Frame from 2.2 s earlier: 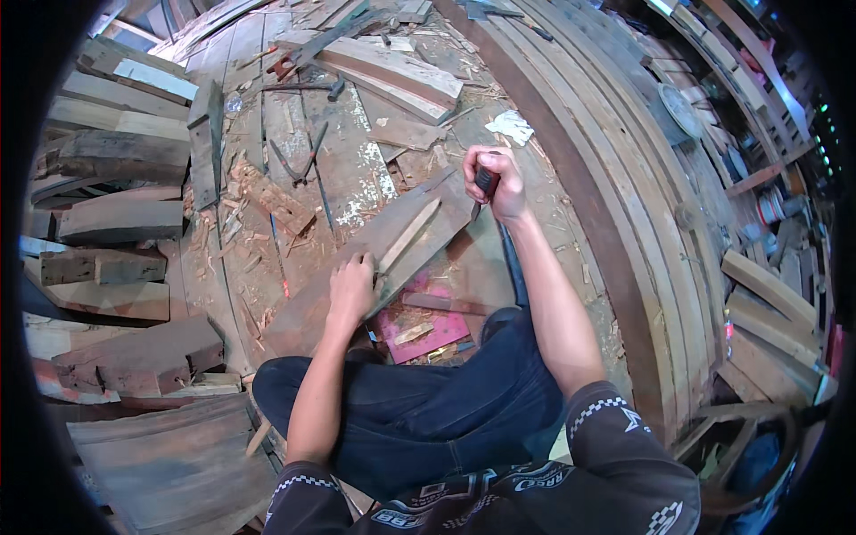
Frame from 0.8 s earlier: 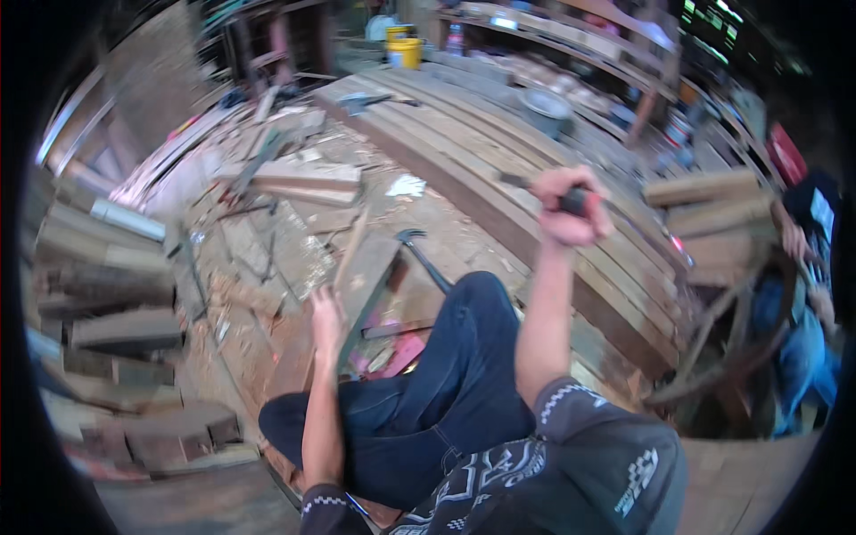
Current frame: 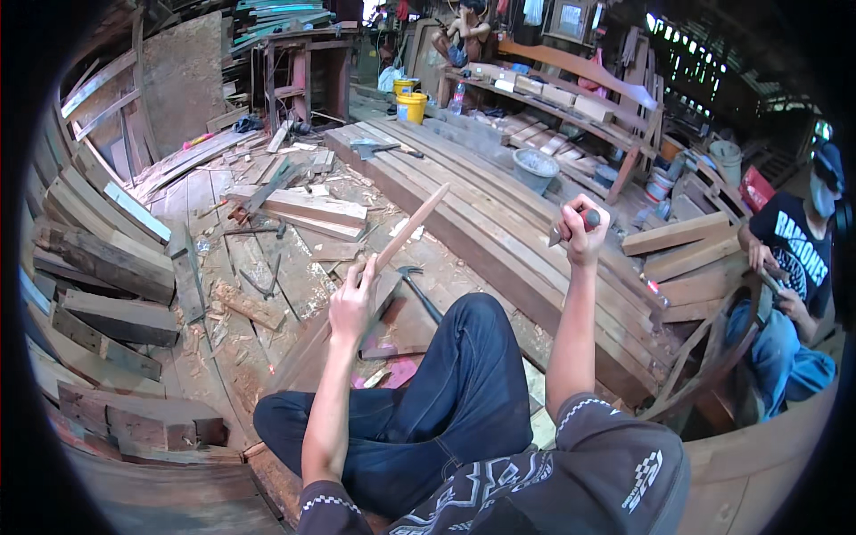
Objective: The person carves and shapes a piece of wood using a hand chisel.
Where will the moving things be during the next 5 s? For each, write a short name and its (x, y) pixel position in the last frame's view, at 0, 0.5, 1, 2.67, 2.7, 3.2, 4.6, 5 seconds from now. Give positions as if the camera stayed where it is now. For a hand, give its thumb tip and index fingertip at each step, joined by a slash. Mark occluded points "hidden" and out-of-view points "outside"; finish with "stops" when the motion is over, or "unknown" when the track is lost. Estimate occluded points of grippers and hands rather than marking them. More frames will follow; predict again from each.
chisel with red and black handle: (572, 227) (508, 205) (449, 213) (412, 255) (414, 254) (421, 248) (373, 270) (365, 294)
long pointed wooden stick: (361, 281) (349, 298) (343, 290) (339, 338) (339, 340) stops
left hand: (369, 283)/(374, 254) (352, 299)/(354, 271) (351, 298)/(345, 275) (346, 335)/(342, 325) (344, 337)/(340, 324) (354, 332)/(346, 313) (387, 312)/(381, 287) (383, 313)/(382, 286)
right hand: (565, 205)/(567, 219) (476, 195)/(478, 187) (436, 193)/(429, 194) (403, 254)/(410, 260) (403, 252)/(409, 259) (408, 237)/(407, 248) (368, 274)/(371, 275) (355, 315)/(360, 302)

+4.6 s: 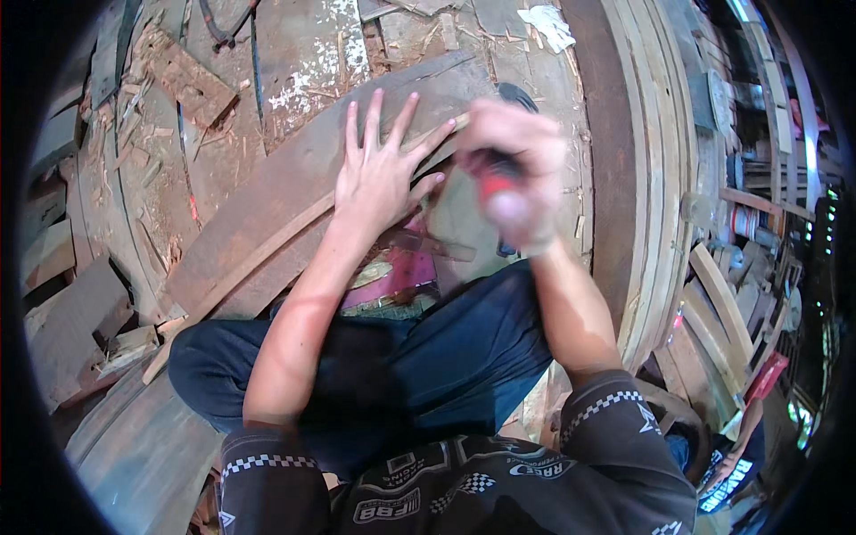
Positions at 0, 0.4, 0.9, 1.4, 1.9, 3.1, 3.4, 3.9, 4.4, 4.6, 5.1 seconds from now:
chisel with red and black handle: (492, 171) (425, 185) (419, 173) (431, 166) (442, 159) (458, 150) (427, 156) (439, 159) stops
long pointed wooden stick: (314, 214) (315, 215) (324, 203) stops
left hand: (439, 175)/(456, 123) (430, 174)/(459, 125) (422, 166)/(444, 121) unknown
right hand: (479, 206)/(471, 157) (373, 246)/(399, 200) (348, 240)/(369, 194) (361, 231)/(375, 177) (364, 222)/(391, 175) (385, 214)/(417, 171) (353, 232)/(380, 183) (368, 240)/(389, 186) (370, 229)/(393, 181) (368, 216)/(391, 167) (366, 241)/(386, 181)

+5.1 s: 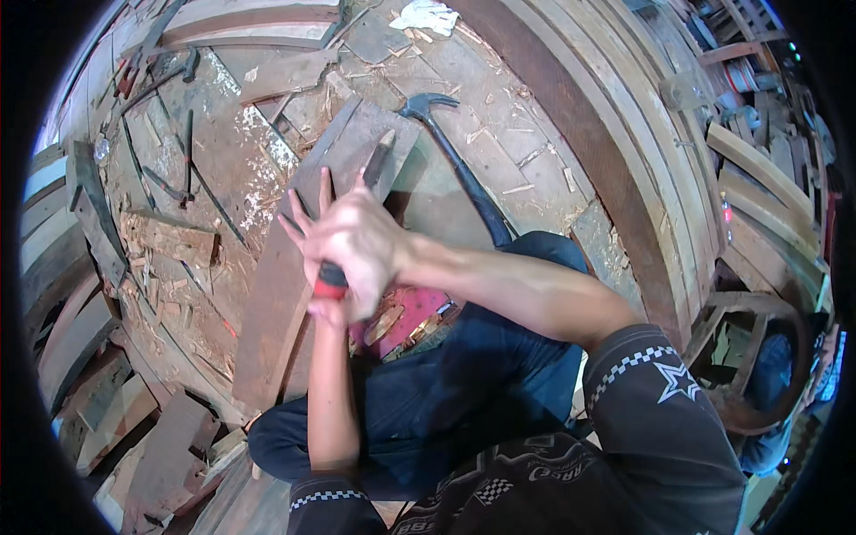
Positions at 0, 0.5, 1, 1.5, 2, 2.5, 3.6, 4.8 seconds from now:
chisel with red and black handle: (353, 219) (350, 207) (350, 214) (343, 223) (347, 224) (350, 211) (351, 205) (352, 191)
left hand: (301, 259)/(315, 213) (312, 242)/(308, 209) (314, 234)/(297, 197) (299, 258)/(305, 223) (318, 250)/(308, 212) (316, 240)/(297, 207) (363, 221)/(318, 186) unknown
right hand: (322, 313)/(321, 259) (317, 306)/(323, 256) (313, 299)/(320, 255) (317, 312)/(321, 267) (322, 315)/(319, 267) (315, 304)/(321, 251) (313, 291)/(327, 245) (304, 267)/(325, 224)

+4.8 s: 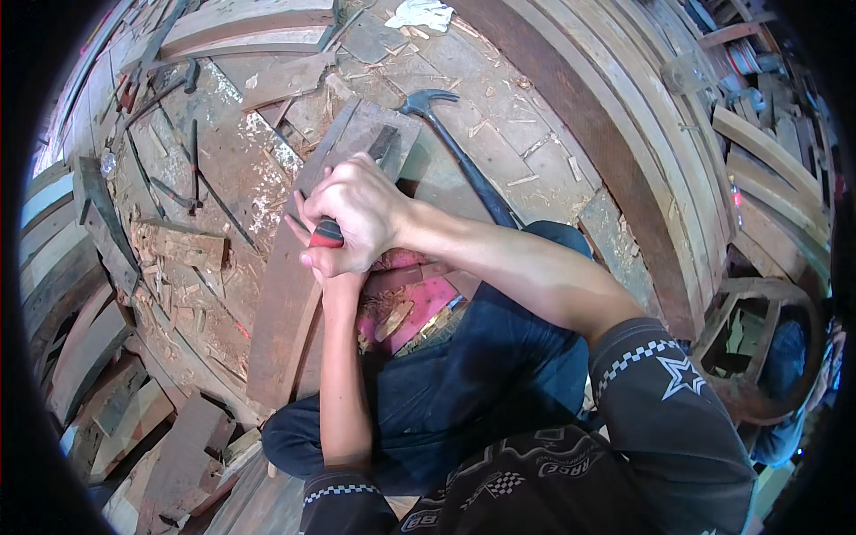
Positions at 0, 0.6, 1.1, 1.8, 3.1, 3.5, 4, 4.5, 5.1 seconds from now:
chisel with red and black handle: (353, 190) (355, 187) (355, 191) (353, 190) (440, 62) (447, 58) (446, 56) (436, 60) (416, 74)
long pointed wooden stick: hidden (321, 281) (321, 283) (320, 281) (322, 269) (311, 254) (310, 257) (297, 251) (320, 259)
right hand: (309, 266)/(329, 223) (312, 259)/(324, 221) (313, 269)/(330, 226) (313, 271)/(327, 227) (487, 1)/(427, 64) (493, 3)/(433, 64) (482, 1)/(428, 57) (469, 1)/(417, 58) (438, 14)/(397, 79)

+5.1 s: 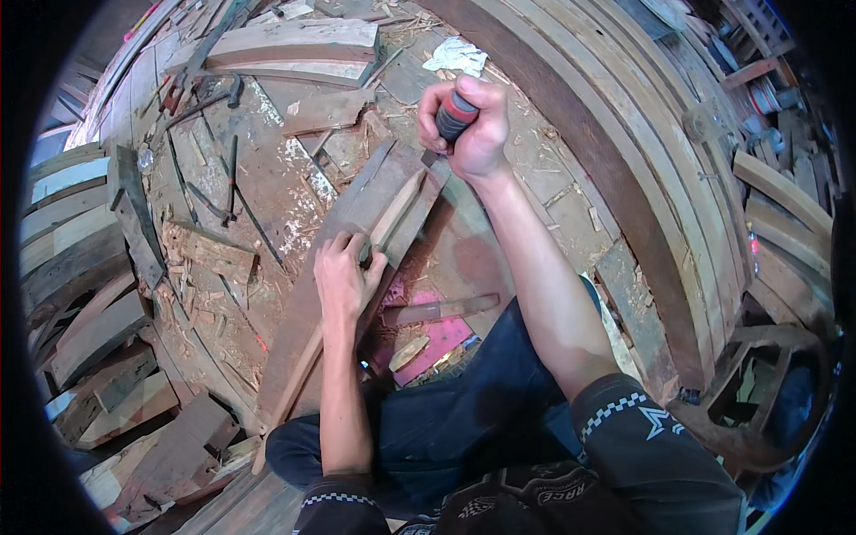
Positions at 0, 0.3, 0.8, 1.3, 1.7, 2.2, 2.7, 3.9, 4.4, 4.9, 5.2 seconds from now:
chisel with red and black handle: (448, 128) (450, 126) (442, 133) (440, 133) (436, 136) (438, 134) (437, 138) (432, 139) stops
right hand: (470, 74)/(431, 130) (458, 76)/(430, 131) (457, 82)/(424, 139) (454, 79)/(423, 137) (446, 88)/(417, 141) (446, 85)/(418, 141) (441, 90)/(417, 144) (437, 93)/(414, 147) (433, 97)/(415, 149) unknown

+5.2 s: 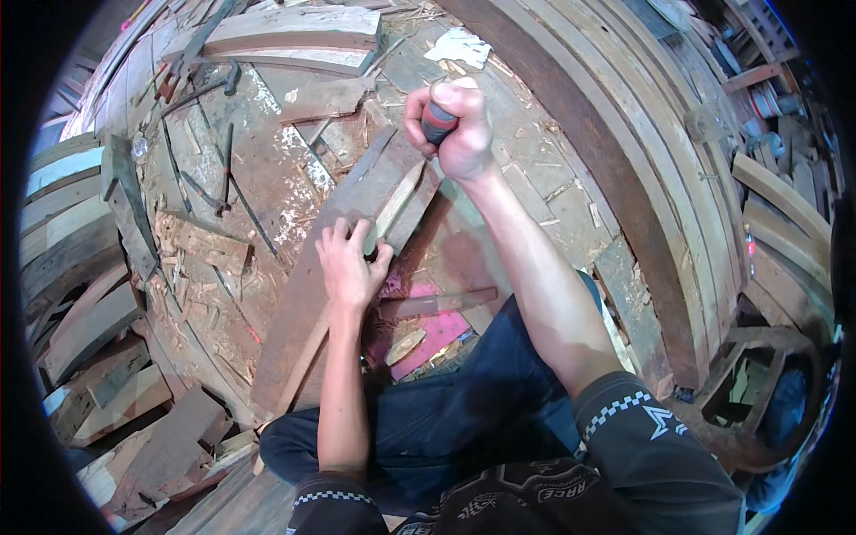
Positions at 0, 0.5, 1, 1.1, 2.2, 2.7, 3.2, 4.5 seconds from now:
chisel with red and black handle: (435, 130) (463, 114) (426, 154) (386, 221) (387, 234) (385, 249) (385, 252) (391, 236)
left hand: (378, 243)/(368, 227) (385, 244)/(373, 224) (391, 232)/(379, 223) (383, 240)/(370, 224) (388, 243)/(374, 225) (393, 244)/(372, 216) (387, 248)/(366, 217) (378, 256)/(358, 223)
right hand: (445, 84)/(418, 137) (498, 64)/(448, 118) (404, 148)/(409, 173) (362, 250)/(387, 228) (359, 306)/(372, 270) (359, 312)/(369, 279) (357, 325)/(363, 284) (345, 315)/(355, 276)

